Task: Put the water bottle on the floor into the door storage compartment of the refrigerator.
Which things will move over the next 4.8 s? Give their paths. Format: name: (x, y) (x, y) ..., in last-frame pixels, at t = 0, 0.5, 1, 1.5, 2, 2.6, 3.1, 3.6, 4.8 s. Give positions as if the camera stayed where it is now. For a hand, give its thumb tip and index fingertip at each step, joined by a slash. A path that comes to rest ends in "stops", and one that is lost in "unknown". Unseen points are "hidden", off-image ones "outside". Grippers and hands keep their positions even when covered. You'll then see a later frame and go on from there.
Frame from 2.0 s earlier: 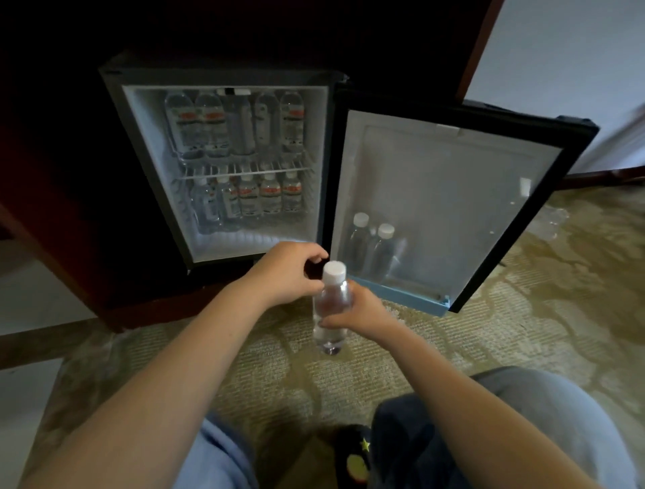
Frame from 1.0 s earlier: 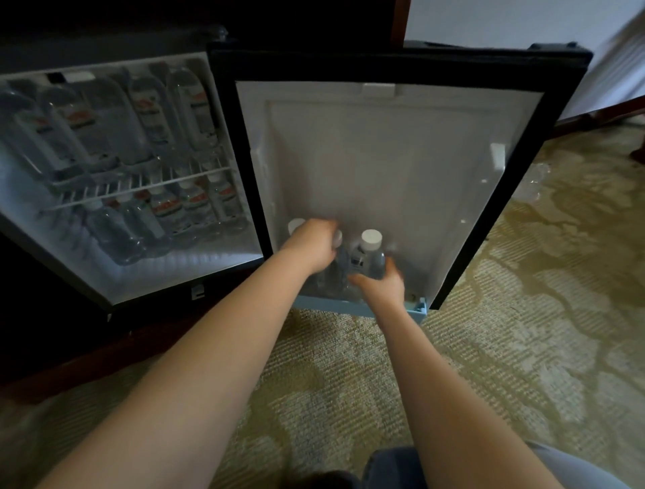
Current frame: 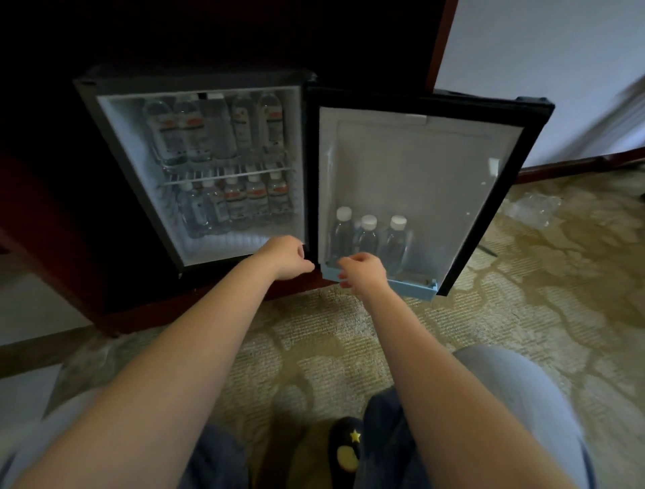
clear water bottle with white cap: hidden hidden outside outside outside outside outside (243, 265) (434, 234)
left hand: (314, 264)/(302, 266) (61, 330)/(41, 347) outside outside outside outside outside (269, 220)/(276, 190) (371, 244)/(370, 217)
right hand: (339, 259)/(342, 264) (93, 304)/(111, 303) outside outside outside outside outside (241, 277)/(252, 235) (415, 241)/(435, 231)

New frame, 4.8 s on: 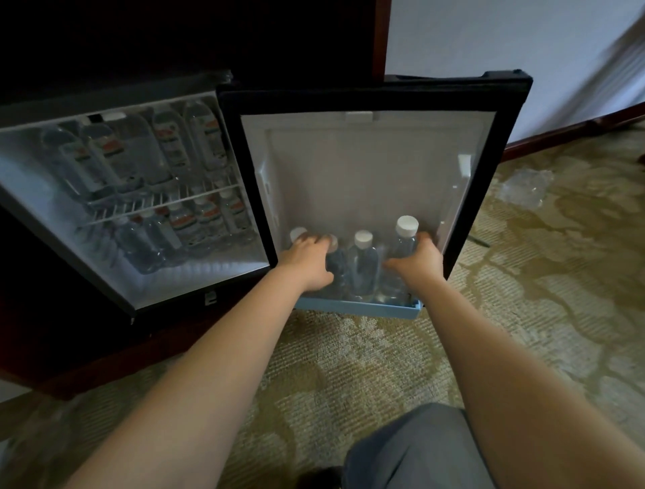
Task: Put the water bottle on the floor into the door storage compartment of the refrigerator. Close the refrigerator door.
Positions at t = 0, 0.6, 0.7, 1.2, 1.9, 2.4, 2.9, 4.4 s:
clear water bottle with white cap: (400, 259) (392, 271) (394, 264) (394, 264) (394, 264) (394, 264) (394, 264) hidden
mini refrigerator door: (368, 202) (368, 202) (368, 202) (368, 202) (368, 202) (363, 199) (364, 191) (59, 475)
left hand: (331, 272)/(329, 236) (328, 258)/(327, 234) (328, 251)/(322, 234) (328, 238)/(329, 231) (328, 229)/(320, 221) (334, 118)/(314, 74) (353, 106)/(331, 62) outside/(28, 252)
right hand: (384, 261)/(407, 244) (385, 263)/(407, 241) (375, 247)/(392, 221) (364, 243)/(362, 237) (382, 211)/(382, 193) (438, 77)/(476, 36) (438, 68)/(471, 45) outside/(53, 268)

